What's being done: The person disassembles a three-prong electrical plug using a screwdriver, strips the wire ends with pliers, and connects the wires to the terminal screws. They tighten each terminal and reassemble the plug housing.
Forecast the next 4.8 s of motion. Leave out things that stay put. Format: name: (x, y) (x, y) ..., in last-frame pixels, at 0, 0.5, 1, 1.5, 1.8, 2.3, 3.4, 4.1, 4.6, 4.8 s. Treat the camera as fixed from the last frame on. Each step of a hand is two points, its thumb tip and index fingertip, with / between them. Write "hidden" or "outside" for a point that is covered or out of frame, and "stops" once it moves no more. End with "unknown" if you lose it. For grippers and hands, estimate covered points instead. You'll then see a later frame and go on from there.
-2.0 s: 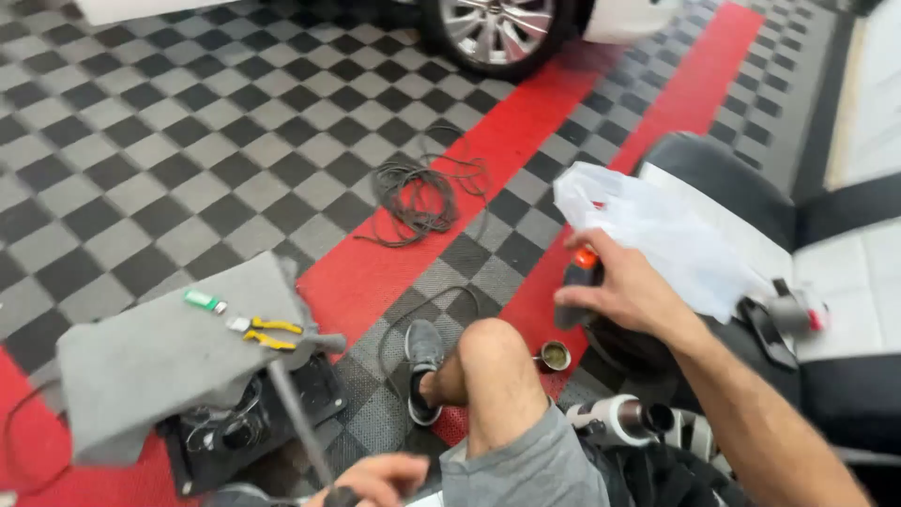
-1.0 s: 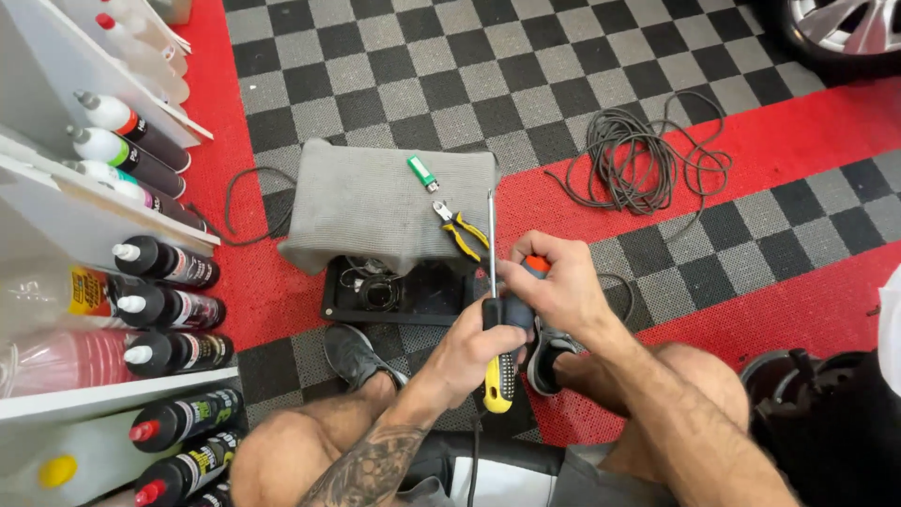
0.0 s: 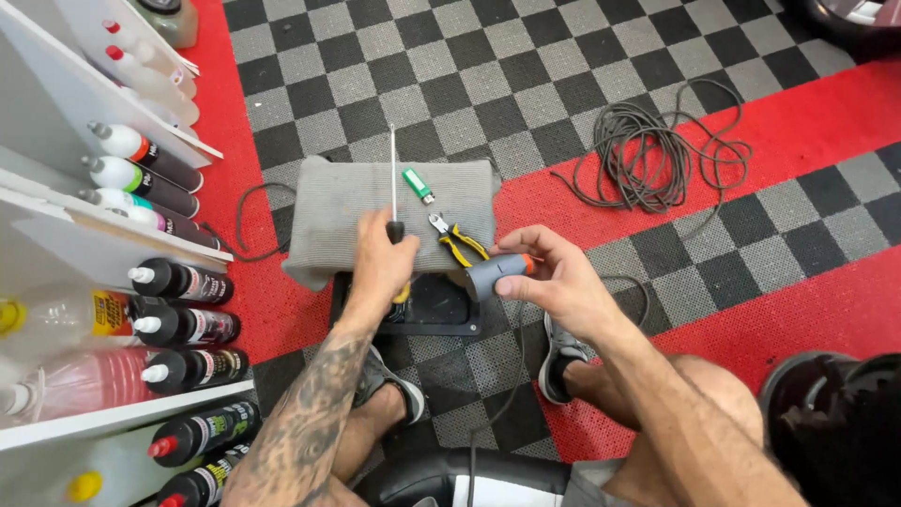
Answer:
yellow and black screwdriver: (396, 225) (447, 313) (430, 311) (486, 319) (505, 323) (561, 336) (519, 345) (511, 330) (497, 316) (486, 315)
gray and orange female socket connector: (497, 273) (478, 330) (444, 305) (364, 262) (337, 262) (338, 291) (338, 276) (348, 280) (326, 280) (324, 281)
left hand: (419, 242)/(395, 210) (471, 362)/(486, 280) (456, 324)/(438, 270) (348, 267)/(347, 239) (330, 271)/(317, 246) (340, 303)/(337, 269) (298, 260)/(317, 248) (314, 263)/(331, 257) (321, 263)/(310, 259) (320, 263)/(305, 259)
right hand: (492, 288)/(501, 242) (487, 282)/(483, 258) (449, 383)/(479, 313) (526, 365)/(536, 328) (553, 368)/(561, 332) (620, 385)/(659, 336) (578, 392)/(605, 347) (565, 380)/(604, 334) (545, 361)/(578, 315) (532, 364)/(565, 322)

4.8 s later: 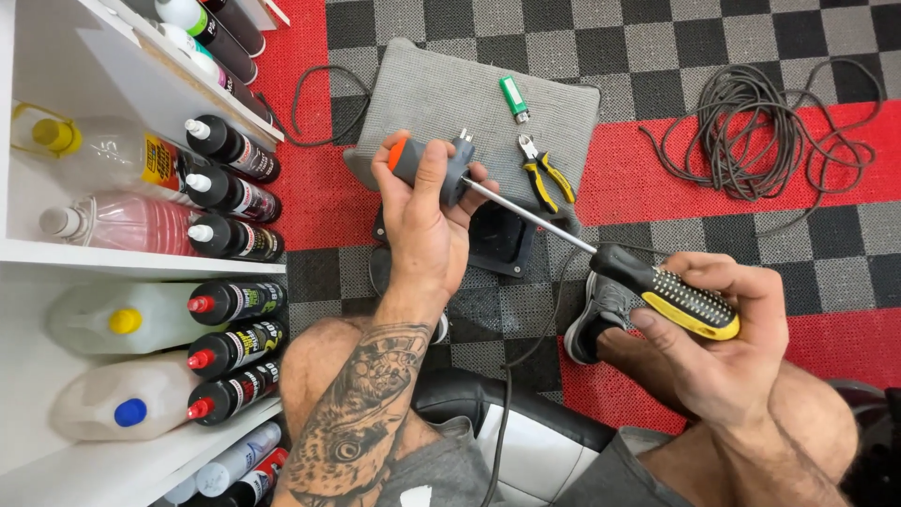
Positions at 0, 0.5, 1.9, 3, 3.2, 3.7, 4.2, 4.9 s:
yellow and black screwdriver: (600, 255) (587, 253) (569, 220) (425, 291) (427, 209) (387, 228) (398, 231) (416, 244)
gray and orange female socket connector: (427, 170) (419, 168) (383, 183) (332, 164) (312, 157) (275, 160) (287, 163) (312, 165)
rolling stool covered with gray towel: (479, 137) (479, 137) (479, 137) (479, 137) (500, 170) (501, 144) (503, 167) (531, 209)
left hand: (433, 147)/(409, 141) (427, 146)/(403, 144) (388, 157)/(358, 152) (373, 152)/(308, 130) (355, 151)/(289, 121) (320, 159)/(254, 119) (328, 164)/(269, 120) (354, 173)/(297, 127)
right hand: (640, 320)/(702, 284) (624, 306)/(662, 294) (648, 219)/(635, 206) (561, 211)/(565, 217) (545, 188)/(576, 205) (544, 153)/(579, 145) (536, 134)/(535, 95) (538, 155)/(506, 133)

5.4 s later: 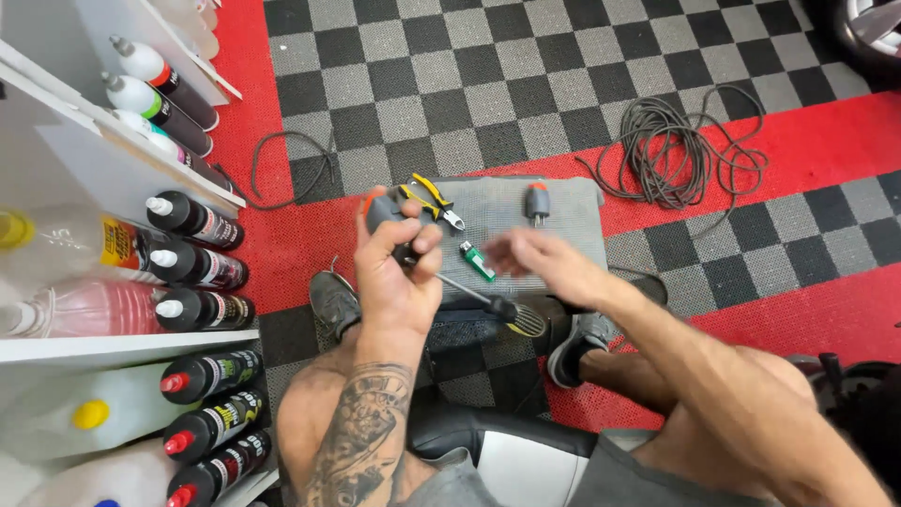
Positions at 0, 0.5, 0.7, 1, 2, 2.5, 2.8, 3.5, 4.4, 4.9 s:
yellow and black screwdriver: (491, 303) (545, 307) (543, 304) (538, 307) (550, 292) (568, 252) (568, 251) (578, 257) (619, 263) (545, 307)
gray and orange female socket connector: (389, 220) (447, 208) (438, 203) (430, 207) (445, 211) (466, 211) (473, 214) (479, 217) (502, 221) (504, 231)
left hand: (416, 222)/(378, 192) (455, 199)/(422, 182) (451, 197)/(415, 178) (446, 199)/(408, 179) (467, 199)/(411, 185) (471, 201)/(432, 194) (478, 206)/(439, 198) (481, 208)/(443, 201) (514, 215)/(470, 205) (521, 223)/(474, 216)
right hand: (514, 238)/(486, 250) (570, 336)/(551, 302) (566, 332)/(550, 300) (564, 332)/(544, 301) (588, 276)/(563, 299) (629, 249)/(617, 260) (638, 240)/(606, 254) (624, 263)/(625, 245) (587, 248)/(589, 236) (522, 249)/(526, 249)

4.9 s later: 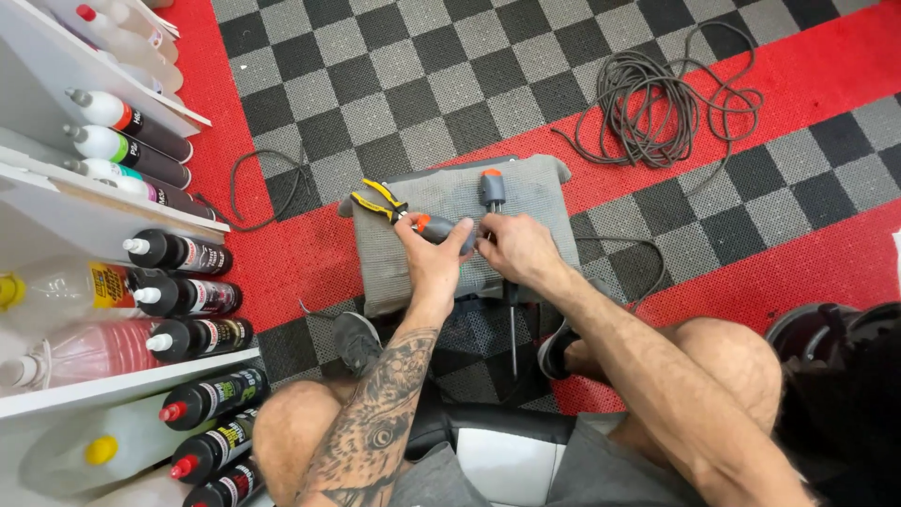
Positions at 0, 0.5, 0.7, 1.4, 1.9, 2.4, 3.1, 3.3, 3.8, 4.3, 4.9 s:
yellow and black screwdriver: (511, 299) (526, 303) (527, 303) (592, 233) (555, 230) (547, 235) (509, 259) (498, 256) (486, 259) (504, 238) (505, 234)
gray and orange female socket connector: (443, 231) (456, 227) (460, 224) (452, 232) (444, 239) stops
gray and orange male plug housing: (491, 189) (491, 189) (491, 189) (487, 182) (400, 219) (392, 223) (367, 227) (365, 229) (366, 232) (376, 230) (374, 233)
left hand: (468, 217)/(423, 216) (476, 223)/(438, 205) (482, 225)/(450, 204) (492, 168)/(486, 170) (392, 204)/(388, 194) (389, 214)/(389, 198) (369, 217)/(351, 200) (366, 211)/(347, 203) (363, 208)/(342, 209) (375, 208)/(350, 213) (373, 213)/(348, 218)
right hand: (479, 242)/(486, 241) (506, 244)/(511, 243) (506, 246)/(512, 244) (633, 235)/(648, 204) (604, 237)/(642, 225) (599, 243)/(636, 237) (574, 267)/(559, 259) (550, 272)/(543, 248) (526, 289)/(546, 257) (554, 256)/(586, 216) (558, 240)/(590, 186)

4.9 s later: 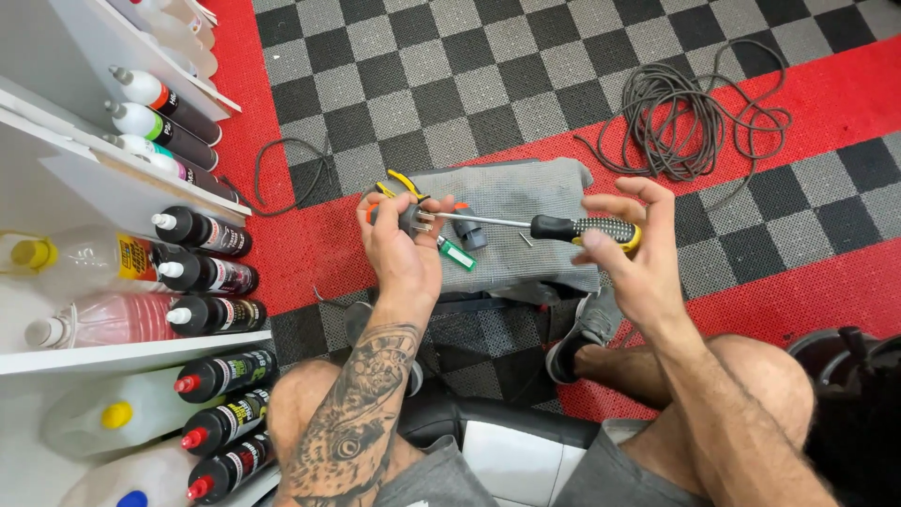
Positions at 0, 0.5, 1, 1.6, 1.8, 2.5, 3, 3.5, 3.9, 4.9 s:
yellow and black screwdriver: (534, 225) (535, 221) (535, 216) (536, 221) (539, 213) (548, 214) (568, 287) (550, 294) (564, 224) (554, 282)
gray and orange male plug housing: (404, 217) (405, 216) (405, 214) (404, 216) (405, 217) (416, 215) (475, 224) (488, 233) (461, 218) (455, 212)
left hand: (405, 197)/(380, 201) (406, 195)/(381, 199) (406, 192)/(382, 198) (405, 193)/(380, 197) (405, 191)/(380, 198) (414, 190)/(392, 194) (483, 219)/(476, 194) (504, 232)/(486, 205) (467, 199)/(448, 187) (449, 191)/(440, 191)
right hand: (587, 234)/(622, 183) (626, 203)/(608, 188) (599, 225)/(609, 189) (610, 217)/(609, 192) (624, 212)/(617, 188) (608, 226)/(624, 186) (528, 259)/(530, 255) (515, 247)/(519, 252) (538, 218)/(539, 222) (497, 235)/(509, 225)

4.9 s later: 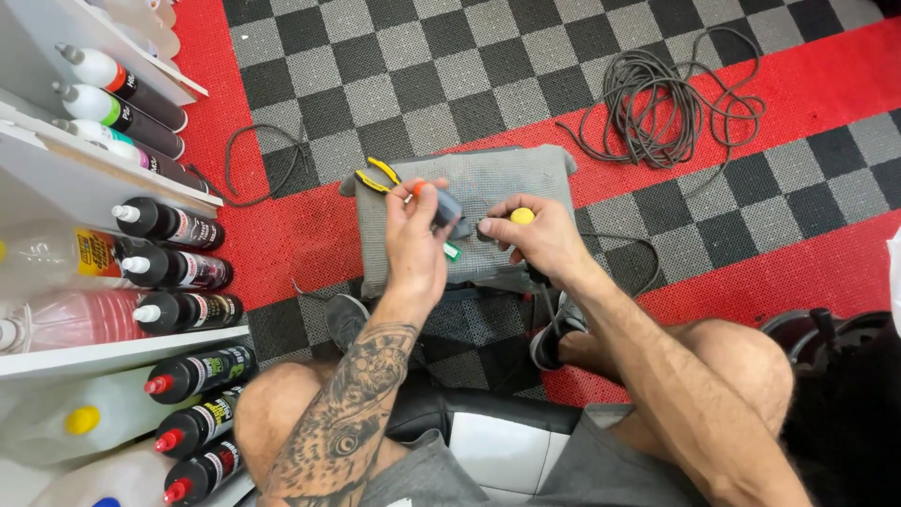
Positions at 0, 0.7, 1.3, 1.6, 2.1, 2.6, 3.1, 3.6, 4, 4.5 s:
yellow and black screwdriver: (538, 275) (516, 231) (542, 255) (536, 250) (611, 227) (695, 207) (711, 240) (703, 244) (697, 248) (656, 231)
gray and orange male plug housing: (436, 204) (405, 220) stops
round three-prong plug insert: (484, 230) (484, 241) (481, 241) (491, 244) (476, 253) (465, 243) (434, 231) (429, 244) (427, 239) (418, 233)
left hand: (430, 182)/(420, 181) (349, 211)/(340, 212) (344, 174)/(333, 173) (454, 218)/(467, 195) (477, 277)/(479, 237) (484, 272)/(475, 218) (413, 249)/(433, 204) (412, 270)/(412, 243) (412, 266)/(411, 236) (404, 261)/(402, 229)
right hand: (480, 227)/(492, 217) (477, 224)/(495, 216) (479, 252)/(483, 226) (489, 267)/(490, 225) (638, 213)/(648, 201) (751, 184)/(731, 179) (769, 237)/(760, 222) unknown

